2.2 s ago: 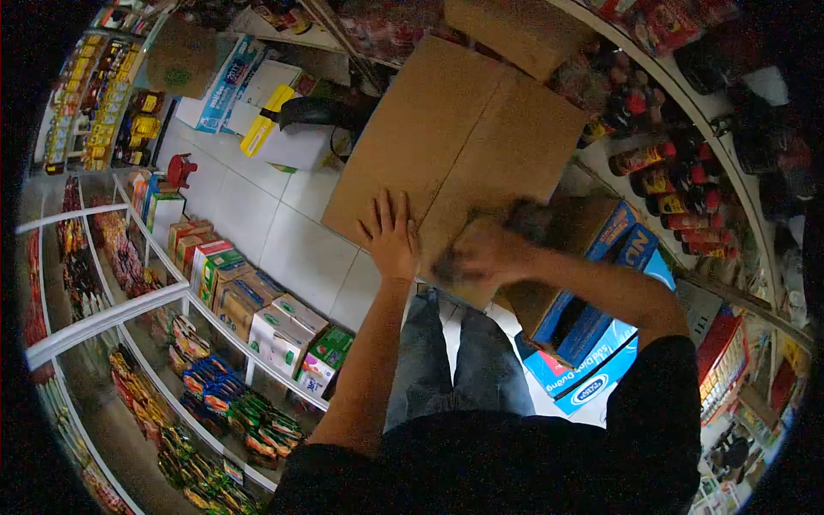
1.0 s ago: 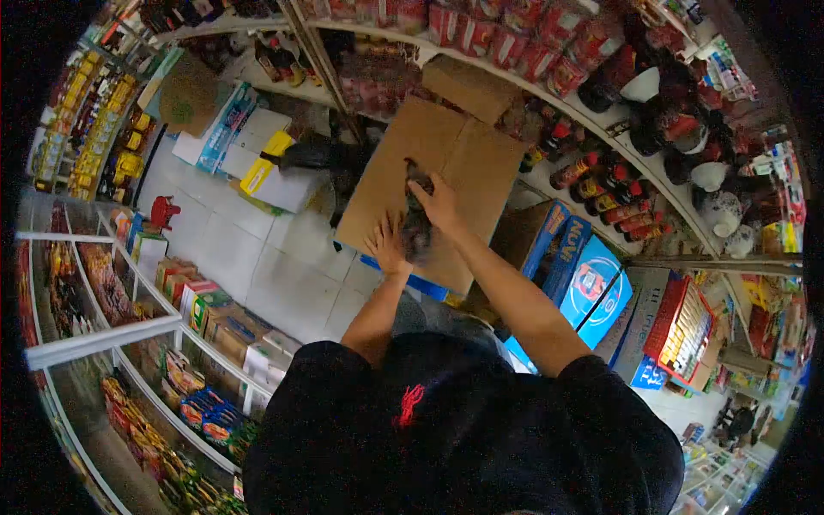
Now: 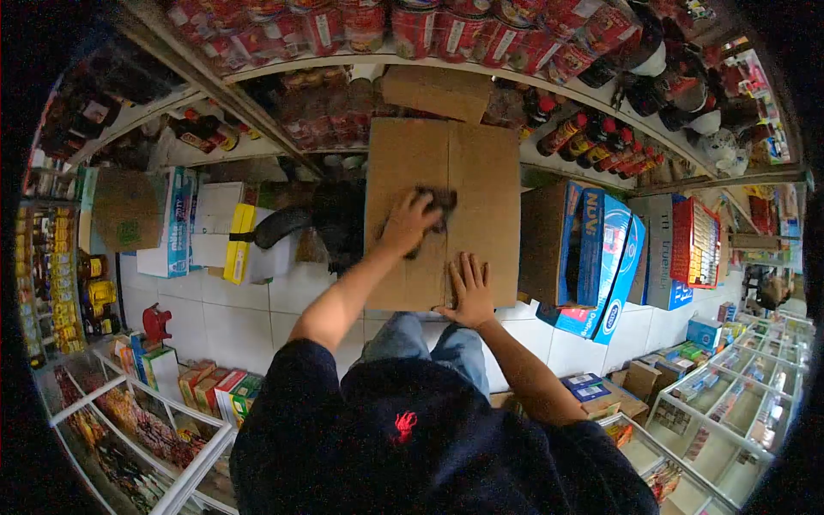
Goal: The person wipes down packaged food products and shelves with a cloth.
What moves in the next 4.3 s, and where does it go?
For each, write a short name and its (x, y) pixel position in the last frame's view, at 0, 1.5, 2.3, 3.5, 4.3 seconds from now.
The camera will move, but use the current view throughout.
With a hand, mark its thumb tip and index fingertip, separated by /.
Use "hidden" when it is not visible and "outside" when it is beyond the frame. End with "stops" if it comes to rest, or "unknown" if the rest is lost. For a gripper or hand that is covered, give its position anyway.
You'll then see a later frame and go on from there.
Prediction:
dark multicolored cleaning cloth: (429, 212) (389, 283) (356, 379) (169, 435) hidden
left hand: (424, 222)/(435, 209) (405, 303)/(399, 288) (356, 377)/(347, 364) outside outside
right hand: (435, 309)/(454, 262) (432, 309)/(451, 262) (388, 384)/(366, 344) (171, 437)/(161, 437) (178, 484)/(171, 493)

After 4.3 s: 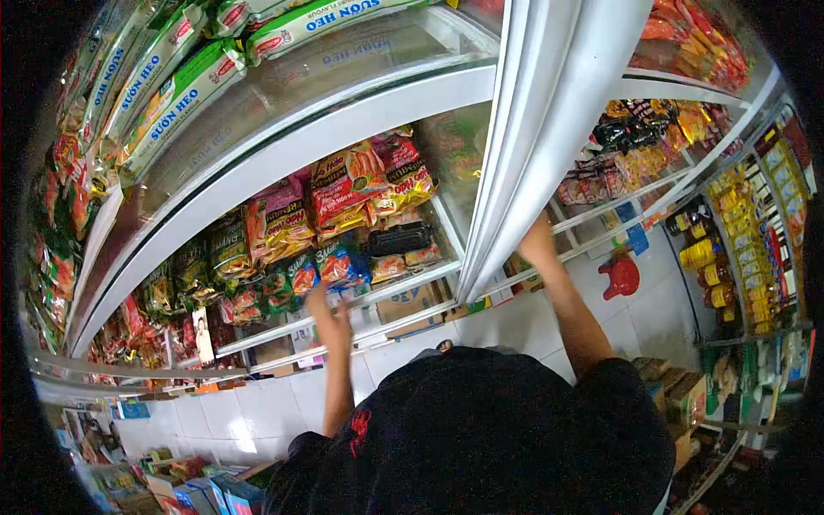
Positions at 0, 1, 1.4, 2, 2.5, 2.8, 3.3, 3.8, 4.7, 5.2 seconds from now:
dark multicolored cleaning cloth: hidden (562, 183) (526, 211) (517, 225) (512, 217) (515, 226) (500, 216) (498, 223) (588, 187) (567, 204)
left hand: (342, 303)/(323, 285) (454, 281)/(438, 259) (324, 307)/(318, 293) (214, 298)/(200, 303) (541, 307)/(544, 289) (530, 211)/(503, 193) (508, 208)/(496, 199) (504, 215)/(495, 210) (593, 202)/(591, 185) (577, 205)/(559, 187)
right hand: (509, 233)/(522, 199) (562, 193)/(566, 169) (529, 218)/(530, 197) (503, 228)/(505, 202) (522, 228)/(514, 193) (596, 188)/(592, 176) stops

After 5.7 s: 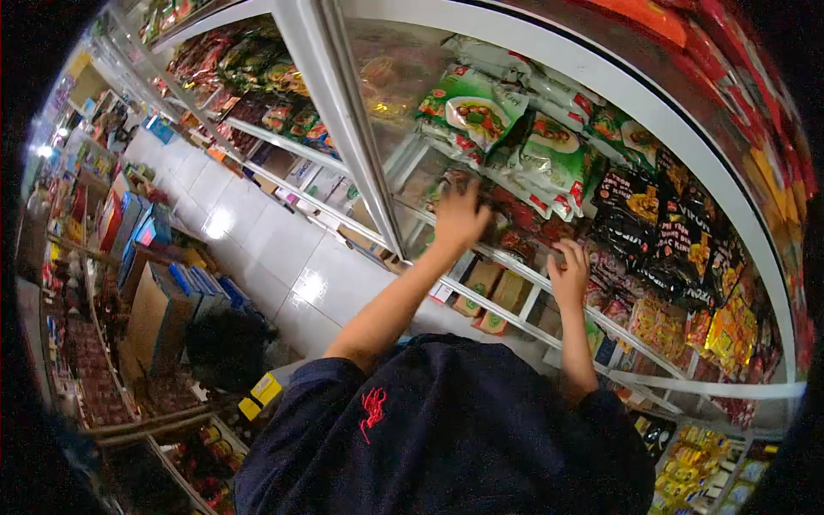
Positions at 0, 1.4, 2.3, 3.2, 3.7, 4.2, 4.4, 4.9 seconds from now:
dark multicolored cleaning cloth: (461, 201) (449, 191) (629, 311) (696, 372) (755, 379) hidden (793, 288) (601, 16)
left hand: (485, 208)/(473, 177) (436, 227)/(432, 193) (429, 223)/(425, 198) (434, 211)/(434, 187) (463, 186)/(467, 163) (372, 54)/(373, 3) (349, 32)/outside (351, 44)/outside
right hand: (553, 256)/(557, 247) (432, 211)/(448, 189) (613, 313)/(631, 310) (686, 366)/(691, 369) (749, 385)/(758, 384) unknown

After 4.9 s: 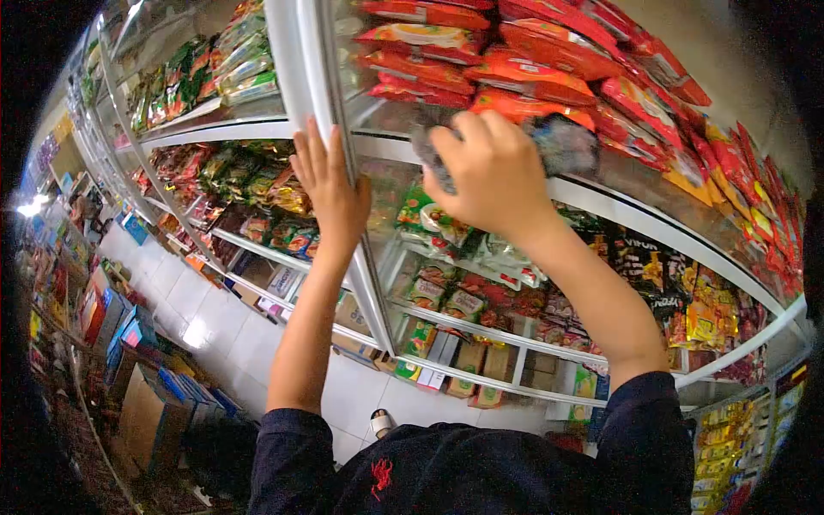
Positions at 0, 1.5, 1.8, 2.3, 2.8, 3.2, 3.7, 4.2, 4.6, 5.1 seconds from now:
dark multicolored cleaning cloth: (534, 147) (779, 308) (725, 309) (692, 283) (478, 222) (382, 191) (585, 250) (754, 329) (775, 305) (772, 312)
left hand: (357, 175)/(334, 126) (443, 181)/(436, 131) (572, 205)/(582, 164) (557, 213)/(587, 168) (388, 211)/(355, 166) (382, 233)/(330, 184) (512, 221)/(481, 158) (629, 222)/(632, 187) (617, 216)/(618, 182) (632, 222)/(639, 190)
right hand: (433, 171)/(451, 150) (774, 309)/(783, 309) (746, 307)/(746, 301) (728, 271)/(717, 267) (498, 208)/(494, 189) (368, 174)/(386, 160) (593, 224)/(603, 215) (766, 318)/(770, 320) (777, 301)/(785, 286) (780, 298)/(783, 284)

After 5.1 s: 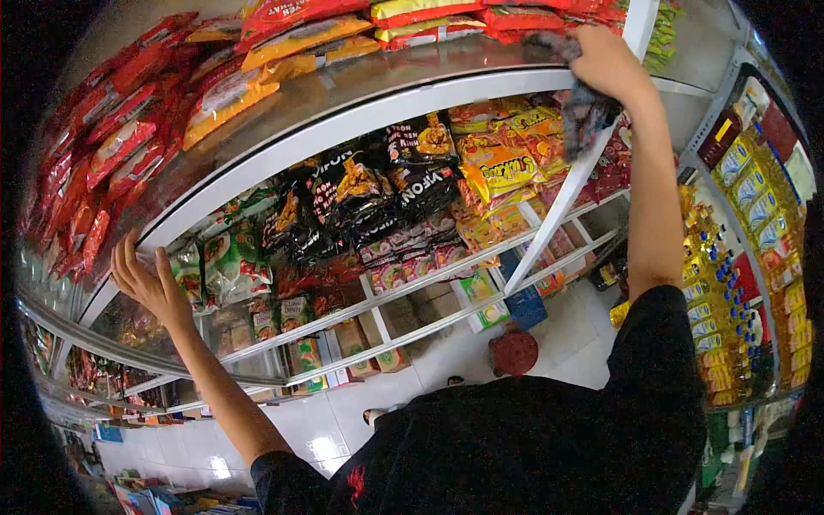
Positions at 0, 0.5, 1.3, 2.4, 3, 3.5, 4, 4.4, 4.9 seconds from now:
dark multicolored cleaning cloth: (579, 88) (568, 89) (381, 254) (371, 279) (351, 287) (245, 338) (265, 317) (210, 339) (261, 320)
left hand: (157, 246)/(131, 230) (158, 246)/(133, 231) (421, 308)/(411, 275) (384, 293)/(370, 265) (371, 290)/(346, 277) (246, 332)/(224, 330) (272, 318)/(251, 308) (214, 337)/(196, 329) (246, 313)/(242, 308)
right hand: (576, 60)/(570, 40) (570, 55)/(558, 36) (411, 269)/(402, 237) (691, 476)/(682, 479) (704, 498)/(700, 499) outside (298, 334)/(291, 327) (298, 333)/(296, 323) (264, 336)/(256, 310)

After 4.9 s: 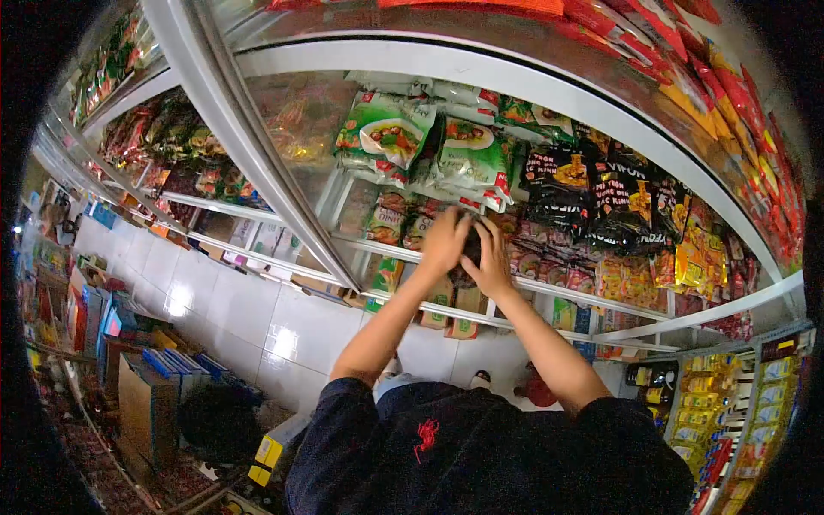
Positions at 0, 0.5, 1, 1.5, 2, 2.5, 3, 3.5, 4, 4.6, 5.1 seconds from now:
dark multicolored cleaning cloth: (469, 239) (402, 231) (625, 288) (643, 296) (633, 294) (612, 305) (534, 337) (508, 394) (534, 410) (435, 304) (376, 285)
left hand: (458, 221)/(447, 211) (392, 242)/(381, 219) (466, 276)/(467, 244) (509, 303)/(526, 268) (509, 297)/(526, 267) (506, 291)/(527, 265) (527, 349)/(515, 336) (442, 437)/(428, 444) (480, 492)/(487, 482) (512, 373)/(519, 369) (454, 337)/(456, 329)
right hand: (459, 258)/(472, 227) (409, 246)/(406, 225) (609, 291)/(621, 279) (631, 301)/(641, 292) (625, 303)/(633, 296) (600, 316)/(612, 308) (538, 343)/(546, 309) (491, 396)/(498, 375) (547, 411)/(538, 408) (450, 312)/(441, 298) (390, 280)/(377, 278)

